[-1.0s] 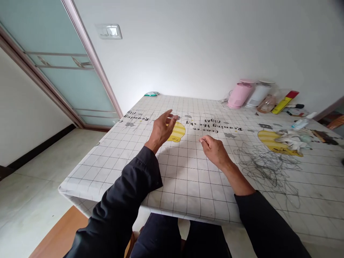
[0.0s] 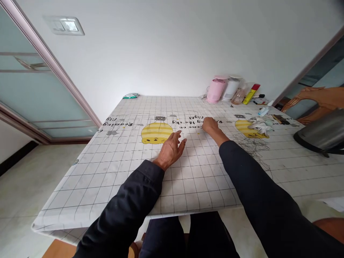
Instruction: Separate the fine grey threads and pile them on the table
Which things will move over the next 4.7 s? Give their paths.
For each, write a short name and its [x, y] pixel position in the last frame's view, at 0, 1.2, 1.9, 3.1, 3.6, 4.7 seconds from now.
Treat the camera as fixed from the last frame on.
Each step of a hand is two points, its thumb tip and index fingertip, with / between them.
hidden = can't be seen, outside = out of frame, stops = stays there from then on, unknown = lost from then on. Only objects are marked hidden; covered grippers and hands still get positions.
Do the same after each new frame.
fine grey thread: hidden hidden hidden [230, 143] [227, 140] [182, 140]
left hand: [185, 140]/[183, 132] [184, 142]/[183, 137] [184, 143]/[183, 139] [185, 145]/[184, 134] [183, 140]/[180, 131] [178, 130]/[178, 134]

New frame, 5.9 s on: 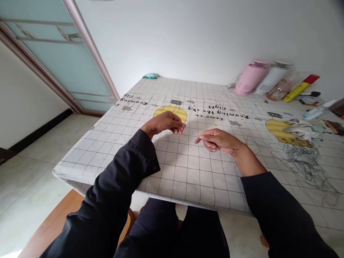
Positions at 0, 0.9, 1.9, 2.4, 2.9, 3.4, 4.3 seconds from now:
fine grey thread: [191, 134] [202, 130] [239, 116] [233, 115] hidden hidden hidden
left hand: [187, 127]/[182, 130] [180, 102]/[180, 114] [197, 129]/[191, 133] [194, 132]/[192, 131] stops
right hand: [199, 136]/[198, 144] [206, 130]/[205, 135] [238, 112]/[239, 113] [232, 118]/[234, 118] [260, 126]/[261, 125] [261, 143]/[257, 142] [257, 154]/[259, 155]

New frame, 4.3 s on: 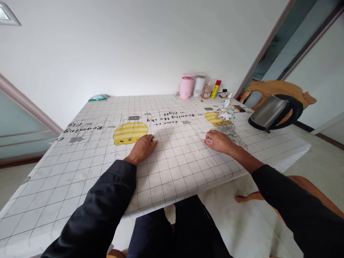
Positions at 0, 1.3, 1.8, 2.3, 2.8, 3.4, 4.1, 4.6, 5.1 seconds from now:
fine grey thread: hidden [215, 135] [215, 137] [217, 137] [215, 138] [202, 137] [201, 140] [195, 130] [166, 124]
left hand: [156, 142]/[155, 142] [156, 143]/[155, 142] [156, 143]/[155, 142] [156, 143]/[155, 142] [157, 143]/[155, 141] [199, 137]/[195, 141] [188, 147]/[188, 150] [185, 137]/[183, 135] [162, 122]/[163, 126]
right hand: [205, 140]/[206, 140] [215, 132]/[216, 131] [214, 133]/[217, 132] [220, 135]/[217, 134] [216, 135]/[215, 134] [205, 131]/[206, 133] [209, 129]/[212, 130] [206, 114]/[207, 118] [167, 115]/[170, 120]

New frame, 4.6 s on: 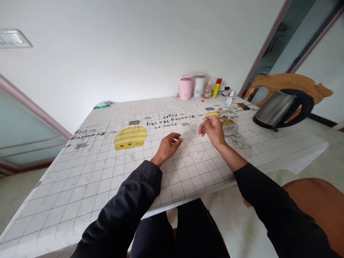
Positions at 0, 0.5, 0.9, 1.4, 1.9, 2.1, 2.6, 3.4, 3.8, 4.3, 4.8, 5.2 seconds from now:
fine grey thread: [192, 133] [160, 128] [160, 133] [159, 137] [159, 129] [155, 138] [156, 135] [153, 145] [155, 140] [154, 137] [154, 140] [157, 139]
left hand: [183, 140]/[181, 138] [156, 126]/[159, 130] [154, 126]/[156, 129] [152, 126]/[154, 130] [151, 130]/[152, 133] [150, 139]/[148, 141] [150, 131]/[149, 136] [143, 136]/[144, 138] [148, 134]/[148, 138] [147, 134]/[148, 136] [147, 135]/[142, 143] [148, 133]/[149, 133]
right hand: [202, 115]/[204, 120] [161, 119]/[165, 124] [172, 115]/[164, 131] [170, 117]/[163, 133] [166, 132]/[162, 128] [167, 139]/[162, 138] [162, 136]/[163, 138] [166, 152]/[160, 154] [161, 145]/[160, 144] [162, 137]/[161, 142] [162, 148]/[160, 150] [163, 140]/[161, 145]

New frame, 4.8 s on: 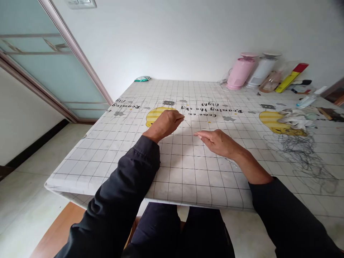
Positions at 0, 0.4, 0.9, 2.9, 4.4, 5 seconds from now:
fine grey thread: [190, 126] [194, 126] [206, 123] [231, 120] hidden hidden
fine grey thread: [233, 160] [233, 160] [233, 160] [233, 160] [238, 164] [206, 126]
left hand: [183, 118]/[175, 126] [185, 116]/[186, 117] [171, 92]/[173, 102] [192, 123]/[187, 118] [193, 126]/[190, 118] [201, 116]/[202, 124]
right hand: [197, 138]/[192, 140] [201, 130]/[195, 135] [207, 123]/[203, 127] [232, 118]/[237, 117] [239, 165]/[239, 170] [207, 125]/[210, 128]

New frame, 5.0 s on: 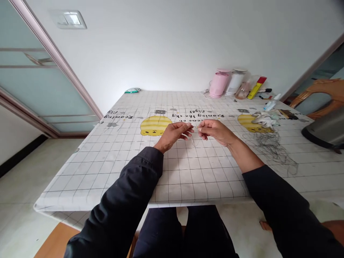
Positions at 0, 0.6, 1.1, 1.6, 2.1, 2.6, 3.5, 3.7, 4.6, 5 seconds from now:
left hand: [191, 123]/[192, 129] [186, 120]/[188, 123] [189, 126]/[189, 126] [192, 130]/[191, 130] [187, 121]/[186, 124] [191, 124]/[192, 127] [196, 133]/[198, 126] [193, 133]/[198, 132] [191, 135]/[198, 134] [193, 136]/[200, 136]
right hand: [196, 130]/[199, 132] [197, 129]/[194, 129] [201, 125]/[198, 127] [202, 124]/[200, 125] [197, 129]/[194, 133] [209, 117]/[200, 127] [197, 128]/[197, 135] [195, 130]/[195, 135] [196, 131]/[200, 140] [199, 131]/[204, 139]

